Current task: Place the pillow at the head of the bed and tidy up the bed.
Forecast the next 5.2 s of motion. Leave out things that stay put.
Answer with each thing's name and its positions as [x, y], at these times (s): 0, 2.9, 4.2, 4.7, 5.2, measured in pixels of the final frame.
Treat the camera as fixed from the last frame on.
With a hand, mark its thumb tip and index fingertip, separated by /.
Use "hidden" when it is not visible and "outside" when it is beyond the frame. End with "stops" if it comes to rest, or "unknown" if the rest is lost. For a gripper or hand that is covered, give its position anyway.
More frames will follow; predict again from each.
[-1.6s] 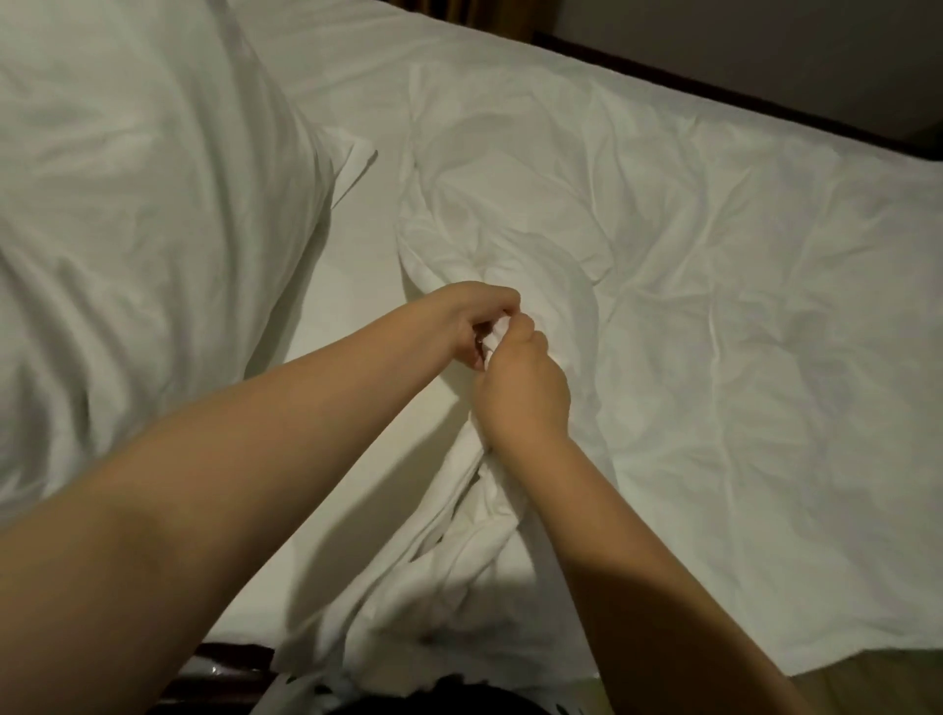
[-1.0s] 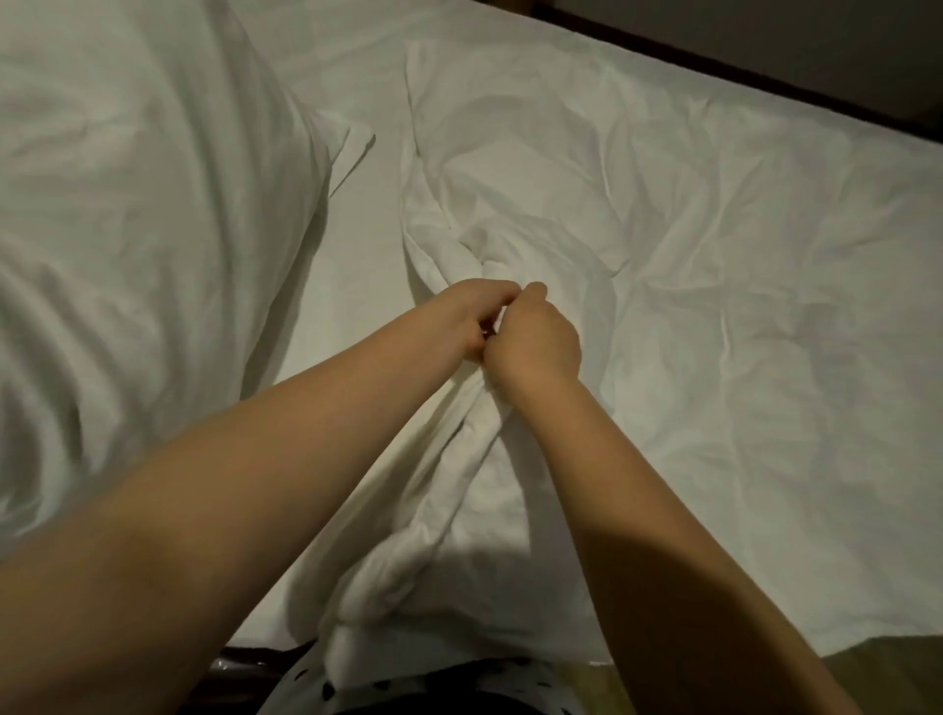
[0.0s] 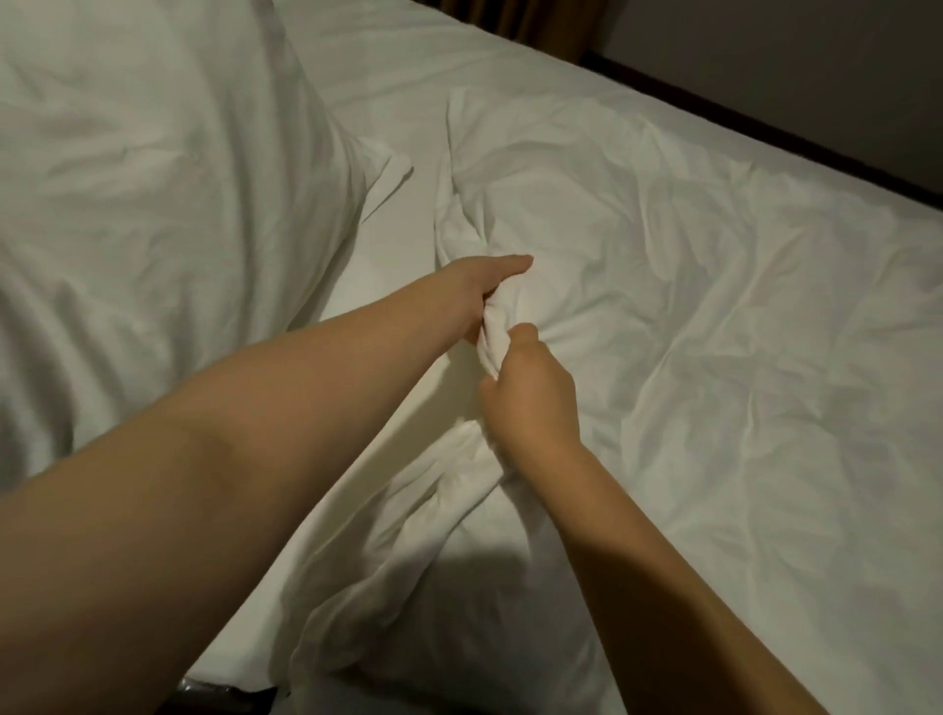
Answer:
white duvet with cover: [707, 427] [670, 228] [697, 133] [624, 151] [573, 164]
left hand: [539, 278]/[516, 303] [539, 64]/[527, 83] unknown
right hand: [501, 368]/[507, 341] [513, 108]/[524, 107] [526, 75]/[556, 31] unknown

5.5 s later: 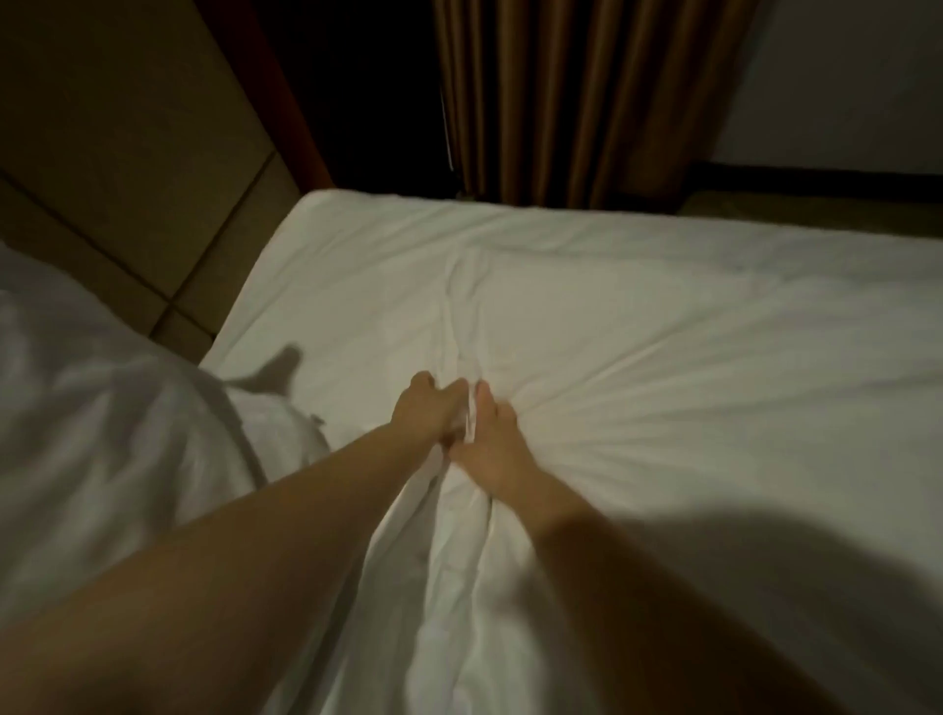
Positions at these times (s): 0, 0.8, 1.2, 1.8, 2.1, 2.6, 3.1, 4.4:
white duvet with cover: [707, 486] outside outside hidden hidden hidden hidden hidden
left hand: [462, 378]/[440, 390] [385, 616]/[388, 610] outside outside unknown
right hand: [443, 438]/[480, 377] outside outside outside unknown

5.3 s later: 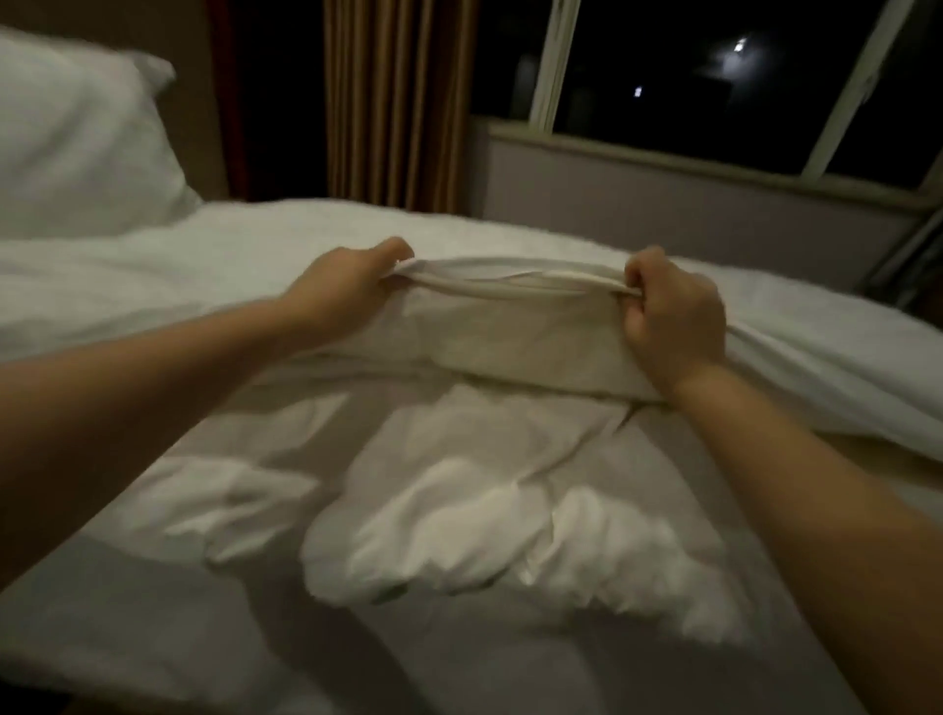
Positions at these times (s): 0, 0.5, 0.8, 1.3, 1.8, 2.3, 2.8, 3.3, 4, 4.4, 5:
white duvet with cover: [516, 310] [544, 294] [524, 286] [494, 292] [483, 309] [459, 306] [422, 314] [480, 321] [532, 344] [505, 348] [495, 378]
left hand: [402, 271]/[404, 259] [431, 166]/[429, 175] [431, 167]/[430, 179] [433, 167]/[433, 175] [426, 196]/[424, 195] [411, 254]/[420, 254] [413, 206]/[429, 209] [410, 291]/[413, 285] [424, 282]/[410, 275] [456, 464]/[461, 390] [389, 534]/[423, 490]
right hand: [632, 283]/[633, 282] [532, 350]/[513, 355] [462, 367]/[455, 338] [411, 375]/[424, 369] [391, 400]/[387, 371] [310, 507]/[313, 456] [197, 559]/[185, 520] [252, 514]/[266, 473] [514, 532]/[532, 542] [452, 509]/[471, 475] [513, 544]/[532, 548]

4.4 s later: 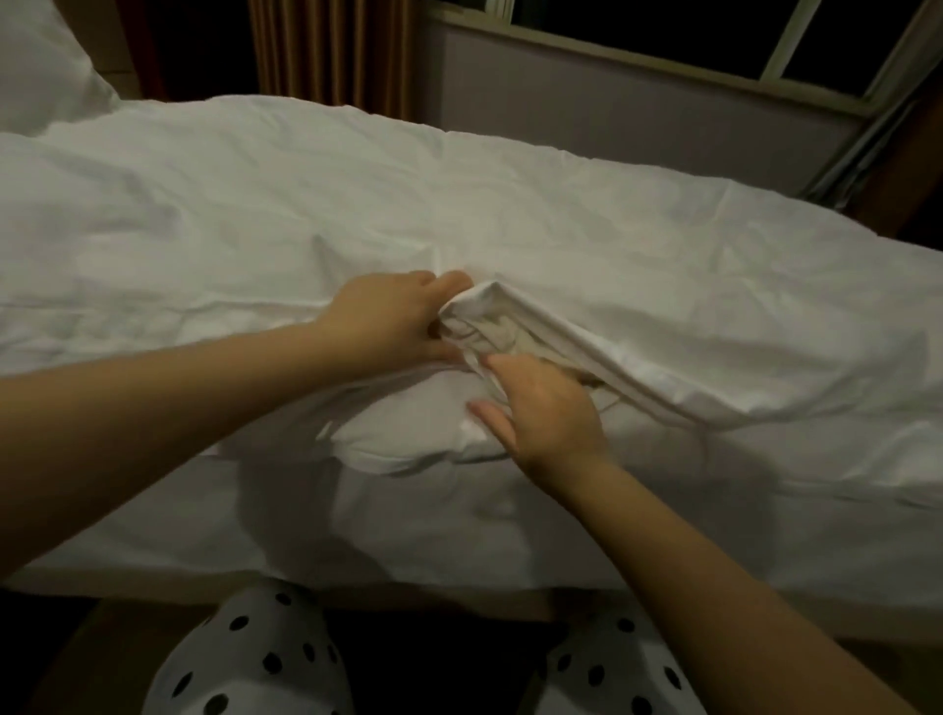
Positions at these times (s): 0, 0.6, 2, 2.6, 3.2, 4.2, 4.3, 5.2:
white duvet with cover: [501, 251] [486, 277] [740, 249] [774, 259] [761, 271] [865, 304] [883, 309] [925, 337]
left hand: [473, 354]/[470, 286] [421, 416]/[440, 382] [679, 274]/[668, 242] [742, 255]/[765, 232] [741, 251]/[765, 234] [804, 409]/[750, 415] [819, 443]/[763, 448] outside/[917, 449]
right hand: [473, 393]/[484, 365] [530, 418]/[542, 424] [763, 290]/[772, 237] [760, 337]/[750, 325] [768, 318]/[767, 319] outside/[941, 420] outside outside

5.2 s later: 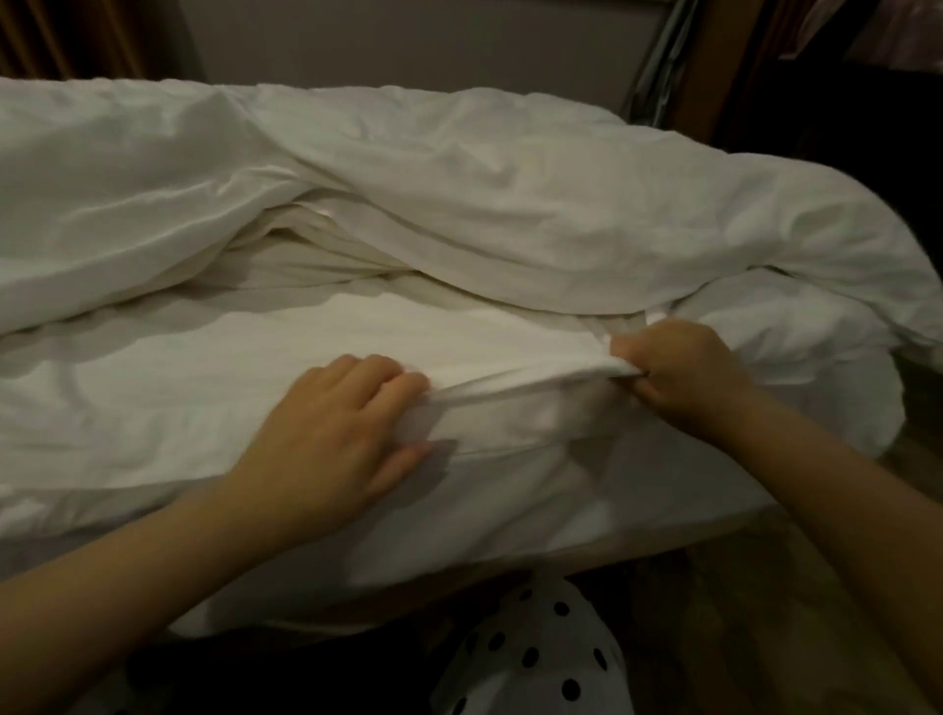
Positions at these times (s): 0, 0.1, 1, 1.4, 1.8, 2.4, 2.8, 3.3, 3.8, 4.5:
white duvet with cover: [398, 236] [406, 233] [497, 220] [512, 205] [524, 185] [475, 179] [459, 187] [494, 208] [514, 206] [420, 258]
left hand: [439, 431]/[417, 388] [512, 444]/[487, 399] [685, 378]/[645, 353] [656, 271]/[652, 229] [675, 234]/[679, 190] [503, 277]/[511, 215] [580, 242]/[551, 262] [591, 313]/[599, 300] [584, 302]/[575, 302] [396, 382]/[421, 359]
right hand: [604, 362]/[630, 375] [615, 393]/[632, 394] [740, 314]/[743, 325] [746, 321]/[731, 304] [802, 334]/[804, 342] [661, 278]/[666, 230] [778, 247]/[777, 256] [822, 323]/[833, 281] [794, 337]/[810, 318] [613, 380]/[609, 367]

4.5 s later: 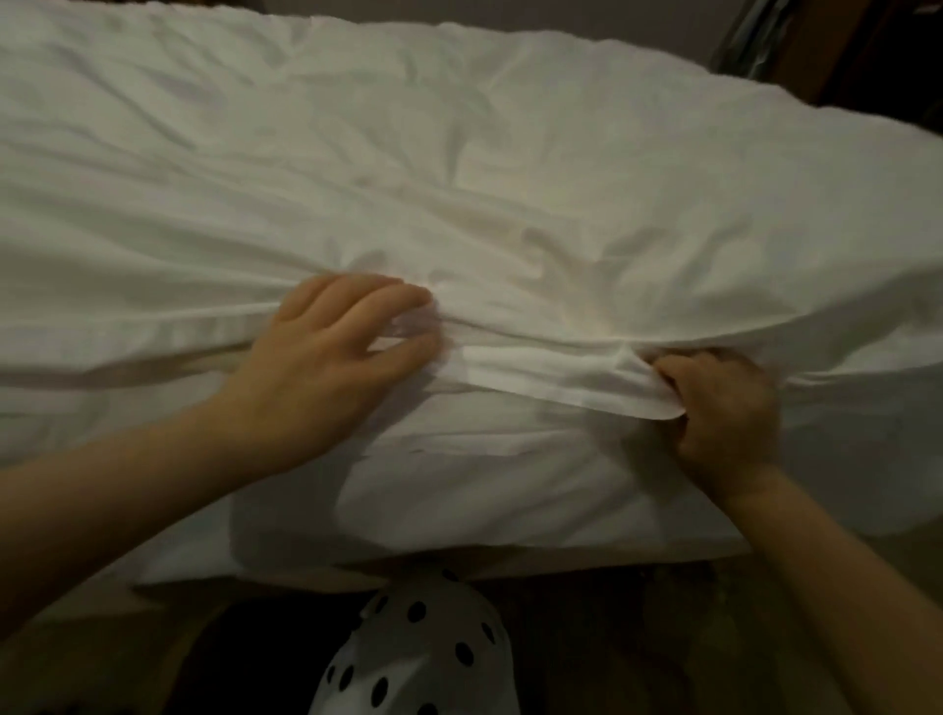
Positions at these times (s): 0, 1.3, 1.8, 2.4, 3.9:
white duvet with cover: [442, 206] outside outside outside outside
left hand: [399, 349]/[431, 325] outside outside outside outside
right hand: [654, 372]/[652, 356] [168, 365]/[214, 328] [18, 408]/outside outside outside

